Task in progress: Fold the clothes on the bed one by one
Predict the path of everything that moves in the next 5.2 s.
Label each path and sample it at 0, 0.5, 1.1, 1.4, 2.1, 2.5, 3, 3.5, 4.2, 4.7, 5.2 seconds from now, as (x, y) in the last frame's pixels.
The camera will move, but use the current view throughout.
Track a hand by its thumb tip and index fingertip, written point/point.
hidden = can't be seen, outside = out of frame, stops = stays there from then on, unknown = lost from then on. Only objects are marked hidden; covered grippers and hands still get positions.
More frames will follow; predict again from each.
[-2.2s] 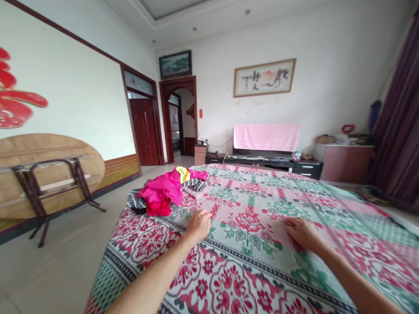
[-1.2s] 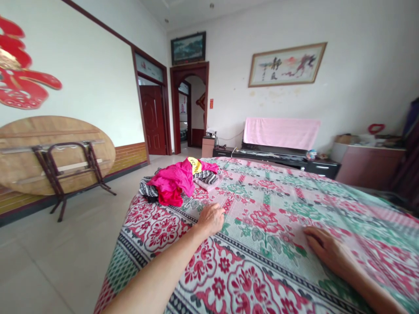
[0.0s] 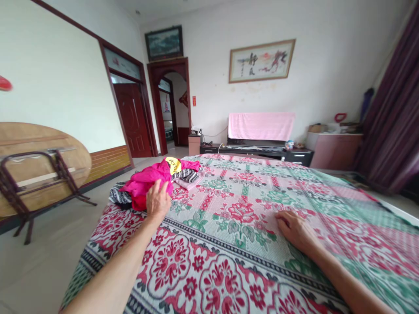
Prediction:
magenta T-shirt with rabbit print: (151, 177) (156, 178) (168, 184) (198, 200) (200, 207) (203, 209) (206, 201) (211, 202) (212, 204) stops
left hand: (167, 193)/(169, 182) (153, 190)/(154, 184) (202, 196)/(206, 198) (215, 208)/(219, 205) (174, 202)/(172, 196) (193, 196)/(196, 193) (210, 210)/(212, 210) (212, 211)/(214, 212) (210, 207)/(211, 211) (207, 206)/(208, 210) unknown
right hand: (280, 220)/(274, 218) (279, 220)/(274, 218) (280, 219)/(274, 218) (280, 219)/(275, 219) (255, 225)/(249, 216) (243, 233)/(236, 226) (244, 234)/(238, 228) stops

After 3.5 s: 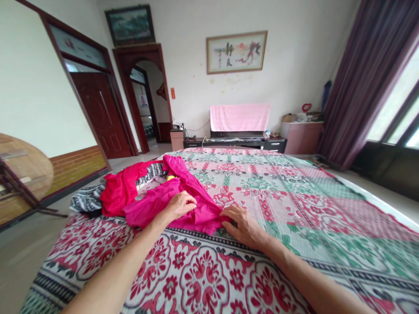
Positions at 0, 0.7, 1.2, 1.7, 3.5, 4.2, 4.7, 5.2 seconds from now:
magenta T-shirt with rabbit print: (193, 196) (193, 198) (194, 199) (192, 201) hidden (237, 201) (247, 188) (237, 193)

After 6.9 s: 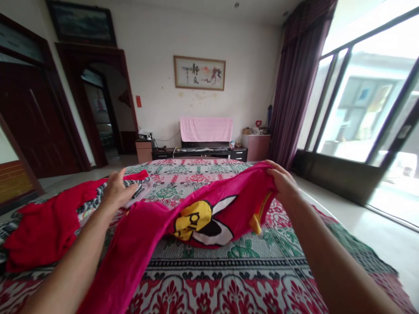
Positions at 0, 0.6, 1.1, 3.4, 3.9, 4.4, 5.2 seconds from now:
magenta T-shirt with rabbit print: (193, 220) (196, 230) (195, 220) (191, 207) (189, 198) (200, 162) (198, 189)
left hand: (136, 182)/(127, 171) (187, 242)/(173, 240) (166, 197)/(172, 196) (148, 184)/(145, 191) unknown
right hand: (265, 170)/(265, 160) (256, 187)/(258, 186) (242, 200)/(247, 203) (248, 188)/(252, 194) (234, 168)/(234, 166) unknown

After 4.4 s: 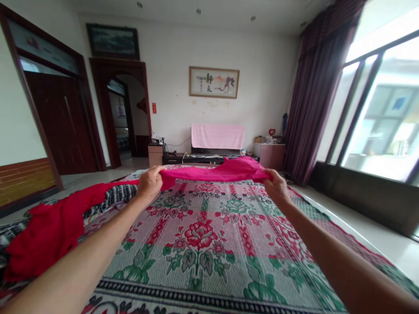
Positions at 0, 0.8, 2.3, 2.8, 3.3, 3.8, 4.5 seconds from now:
magenta T-shirt with rabbit print: (213, 172) (208, 202) (204, 209) (204, 210) (208, 208) (209, 208) (215, 207)
left hand: (158, 174)/(167, 170) (149, 218)/(156, 209) (135, 212)/(145, 203) (142, 205)/(145, 201) (162, 210)/(160, 208) (155, 209)/(159, 208) (120, 206)/(121, 182)

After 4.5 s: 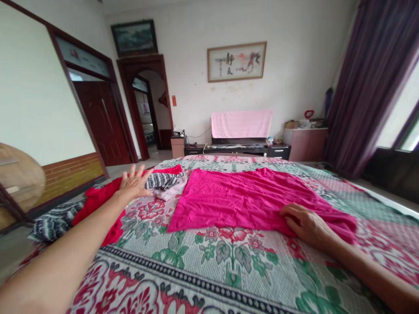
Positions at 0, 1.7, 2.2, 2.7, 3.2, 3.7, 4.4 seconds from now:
red garment: (101, 202) hidden (128, 201) (123, 200) (125, 206) (120, 204) (120, 204)
black-and-white patterned garment: (58, 222) hidden (71, 215) (72, 216) (74, 225) stops
right hand: (286, 219)/(279, 217) (285, 219)/(280, 217) (285, 219)/(280, 217) (286, 218)/(281, 217) (285, 218)/(280, 217) (289, 216)/(283, 213) (303, 224)/(297, 222)

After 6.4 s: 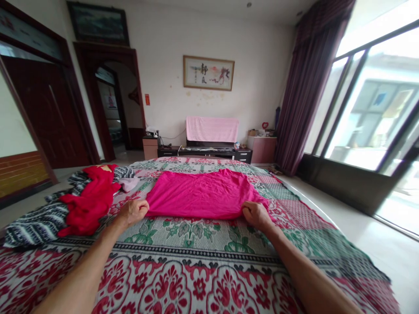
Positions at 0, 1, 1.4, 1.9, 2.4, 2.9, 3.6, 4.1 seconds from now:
left hand: (143, 207)/(147, 210) (144, 203)/(144, 204) (150, 210)/(151, 209) (150, 210)/(151, 209) (150, 210)/(151, 209) (150, 208)/(152, 208) (166, 218)/(166, 219) (177, 216)/(177, 207)
right hand: (245, 208)/(244, 214) (269, 199)/(270, 208) (267, 201)/(265, 197) (246, 210)/(244, 208) (242, 225)/(240, 222) (248, 228)/(245, 228) (234, 223)/(229, 227) (235, 218)/(231, 219)

